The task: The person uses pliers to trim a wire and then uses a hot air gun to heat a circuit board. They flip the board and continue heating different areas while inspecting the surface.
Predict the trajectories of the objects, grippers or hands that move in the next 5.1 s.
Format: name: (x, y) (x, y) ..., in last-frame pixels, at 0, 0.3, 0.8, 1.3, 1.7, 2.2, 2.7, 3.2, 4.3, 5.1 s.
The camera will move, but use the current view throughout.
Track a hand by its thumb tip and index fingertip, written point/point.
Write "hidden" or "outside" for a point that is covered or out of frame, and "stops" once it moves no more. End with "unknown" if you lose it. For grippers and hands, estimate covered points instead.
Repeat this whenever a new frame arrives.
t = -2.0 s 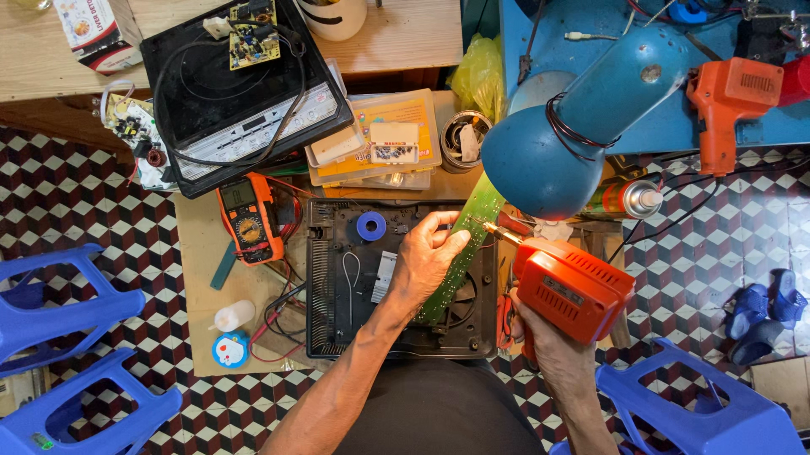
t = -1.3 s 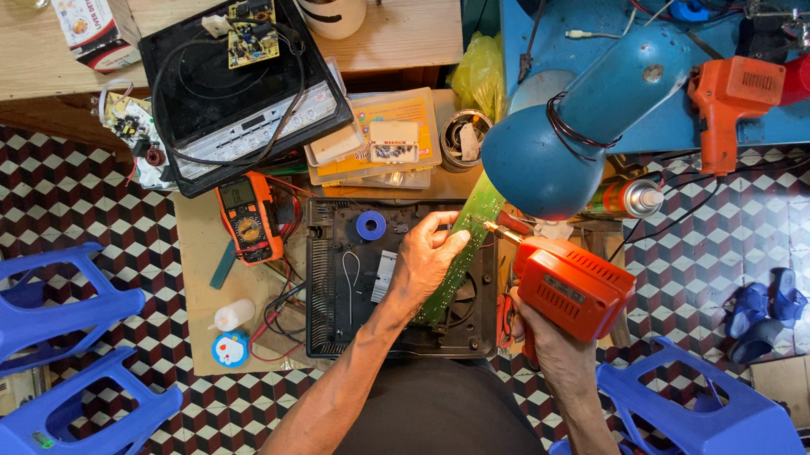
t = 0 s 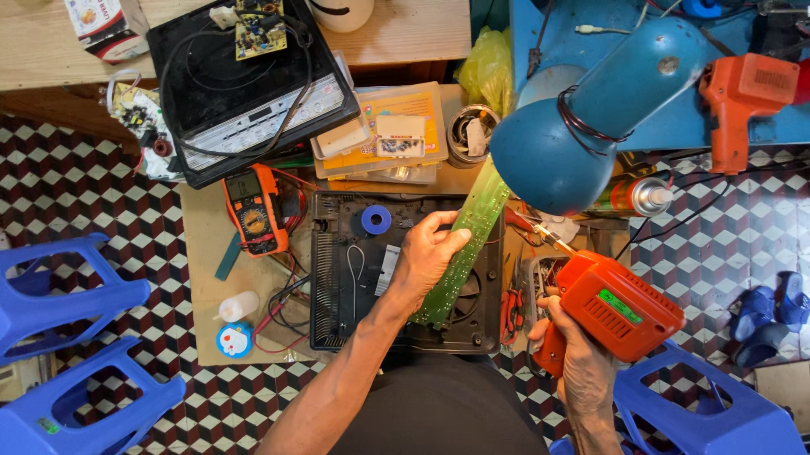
long green circuit board: (467, 243) (465, 276) (453, 265) (433, 274) stops
orange soldering gun with shiny label: (614, 307) (618, 319) (615, 327) (615, 324) (591, 331) (591, 322) (541, 279) (570, 289) (537, 265) (543, 274)
left hand: (466, 236)/(466, 220) (469, 270)/(467, 260) (459, 262)/(455, 251) (407, 287)/(404, 274) (358, 221)/(348, 211) (357, 206)/(358, 194) (365, 232)/(353, 215) (451, 244)/(446, 245) (351, 218)/(327, 195) (420, 248)/(422, 236)
right hand: (556, 308)/(560, 291) (563, 314)/(568, 301) (557, 321)/(564, 309) (555, 323)/(555, 311) (532, 332)/(538, 317) (541, 319)/(540, 316) (495, 289)/(494, 289) (524, 294)/(523, 292) (501, 276)/(502, 280) (503, 282)/(508, 281)

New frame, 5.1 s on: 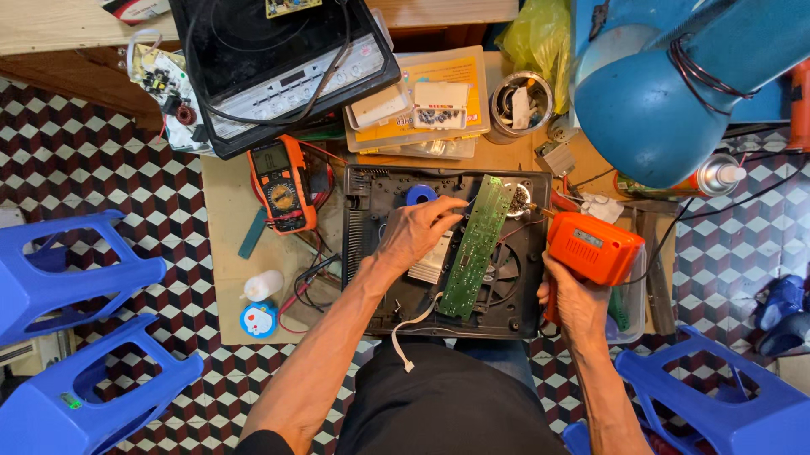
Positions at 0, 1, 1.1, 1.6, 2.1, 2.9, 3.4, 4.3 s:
long green circuit board: (476, 248) (476, 248) (476, 248) (476, 248) (487, 247) (499, 251) stops
orange soldering gun with shiny label: (591, 249) (558, 299) (557, 298) (560, 296) (604, 306) (647, 331) (639, 326) (633, 320)
blue spool of solder wire: (420, 197) (424, 215) stops
left hand: (459, 219)/(462, 207) (457, 245)/(457, 245) (456, 245)/(457, 246) (459, 244)/(455, 240) (480, 254)/(465, 249) (481, 260)/(480, 253) stops
right hand: (547, 256)/(550, 256) (517, 309)/(515, 307) (516, 308)/(515, 309) (518, 307)/(520, 304) (554, 305)/(554, 303) (592, 318)/(597, 309) (584, 316)/(587, 306) (580, 310)/(582, 300)

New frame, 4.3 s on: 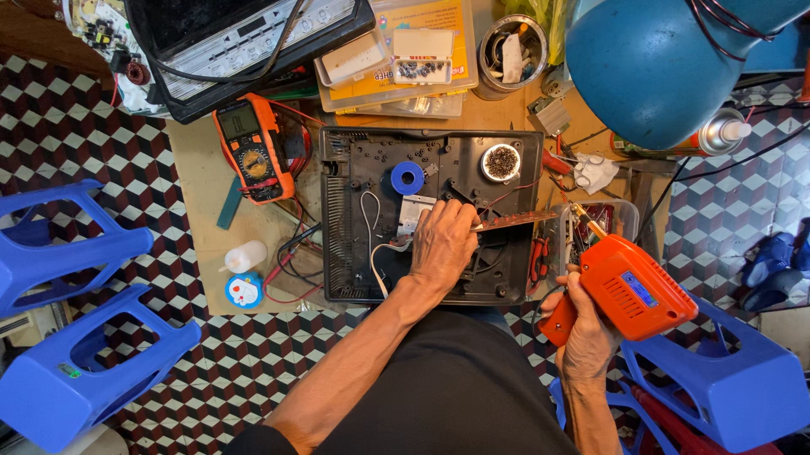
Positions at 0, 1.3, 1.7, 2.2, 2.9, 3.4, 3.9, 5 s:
long green circuit board: (486, 225) (587, 185) (596, 192) (588, 196) (565, 189) (561, 177) (562, 186) (487, 207)
orange soldering gun with shiny label: (632, 288) (713, 346) (727, 360) (718, 352) (712, 348) (705, 344) (702, 342) (609, 285)
left hand: (470, 232)/(473, 221) (565, 197)/(574, 177) (566, 202)/(578, 182) (570, 204)/(576, 186) (553, 199)/(569, 168) (539, 195)/(569, 159) (539, 199)/(567, 170) (455, 194)/(460, 169)
right hand: (574, 279)/(578, 267) (642, 317)/(657, 300) (650, 329)/(669, 307) (644, 323)/(659, 307) (637, 320)/(647, 309) (633, 319)/(644, 305) (630, 317)/(641, 304) (553, 287)/(551, 281)

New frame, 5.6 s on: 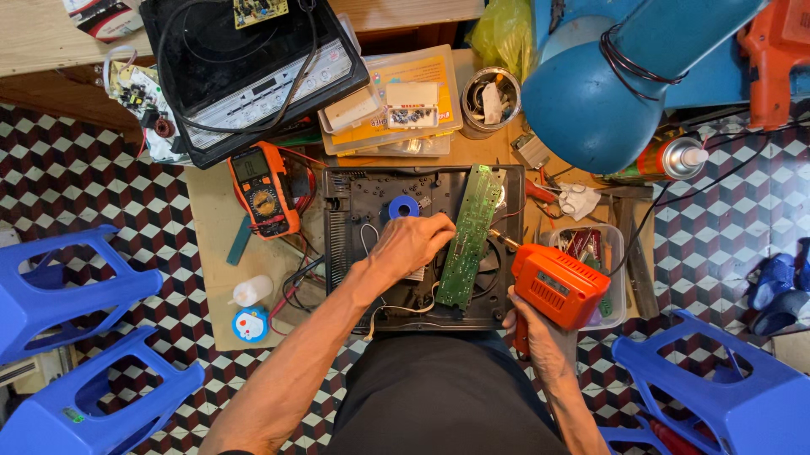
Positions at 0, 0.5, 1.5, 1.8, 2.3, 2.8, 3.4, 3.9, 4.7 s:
orange soldering gun with shiny label: (558, 286) (549, 276) (545, 271) (543, 271) (543, 271) (541, 271) (542, 272) (541, 271) (555, 270)
right hand: (513, 296)/(514, 294) (507, 288)/(510, 287) (507, 288)/(509, 288) (505, 287)/(507, 289) (505, 287)/(507, 290) (503, 287)/(507, 290) (504, 288)/(506, 292) (502, 284)/(505, 292) (513, 279)/(514, 285)

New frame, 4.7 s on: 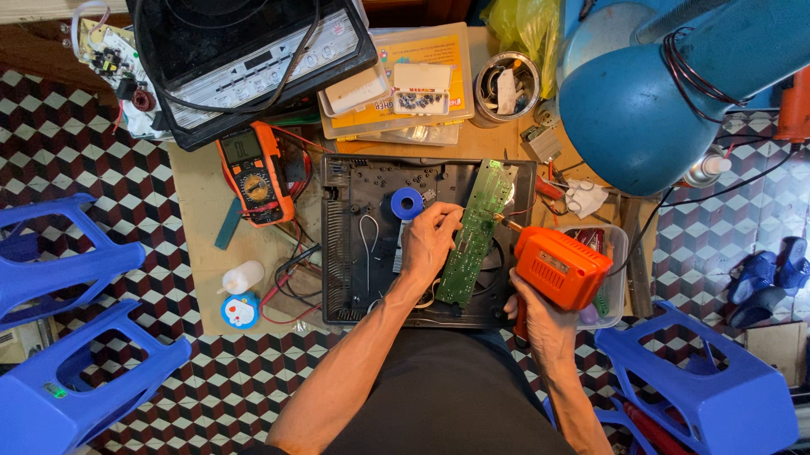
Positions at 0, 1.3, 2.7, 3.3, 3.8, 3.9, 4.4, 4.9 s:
orange soldering gun with shiny label: (559, 268) (547, 263) (546, 263) (571, 280) (551, 278) (551, 276) (547, 270) (546, 269)

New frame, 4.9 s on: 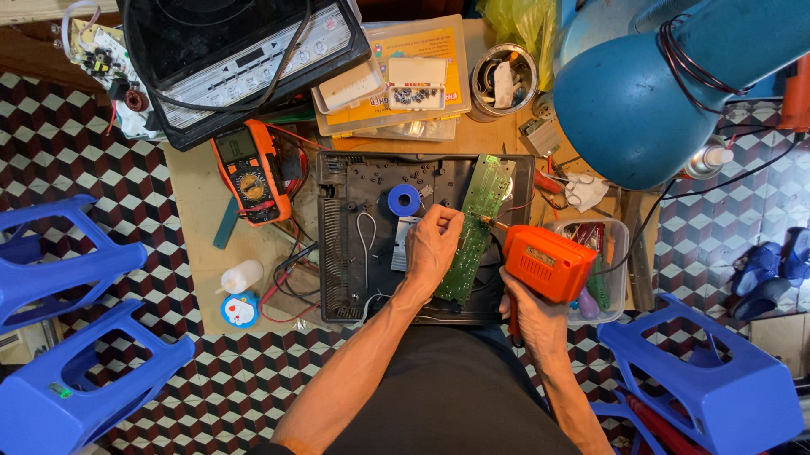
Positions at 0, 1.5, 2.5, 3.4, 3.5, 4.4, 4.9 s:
long green circuit board: (472, 229) (472, 229) (472, 229) (482, 219) (485, 219) (518, 242) (528, 207)
orange soldering gun with shiny label: (548, 263) (551, 262) (589, 286) (740, 354) (732, 340) (703, 296) outside
blue spool of solder wire: (404, 200) (405, 200) (405, 199) (417, 190) stops
left hand: (461, 216)/(455, 219) (463, 217)/(458, 220) (448, 210)/(447, 212) (475, 252)/(446, 219) (480, 247)/(450, 217) (507, 254)/(493, 245) (529, 200)/(515, 193)
right hand: (505, 276)/(506, 279) (506, 277)/(507, 279) (534, 287)/(533, 282) (637, 323)/(670, 325) (640, 311)/(669, 309) (602, 275)/(637, 267) (623, 228)/(639, 206)

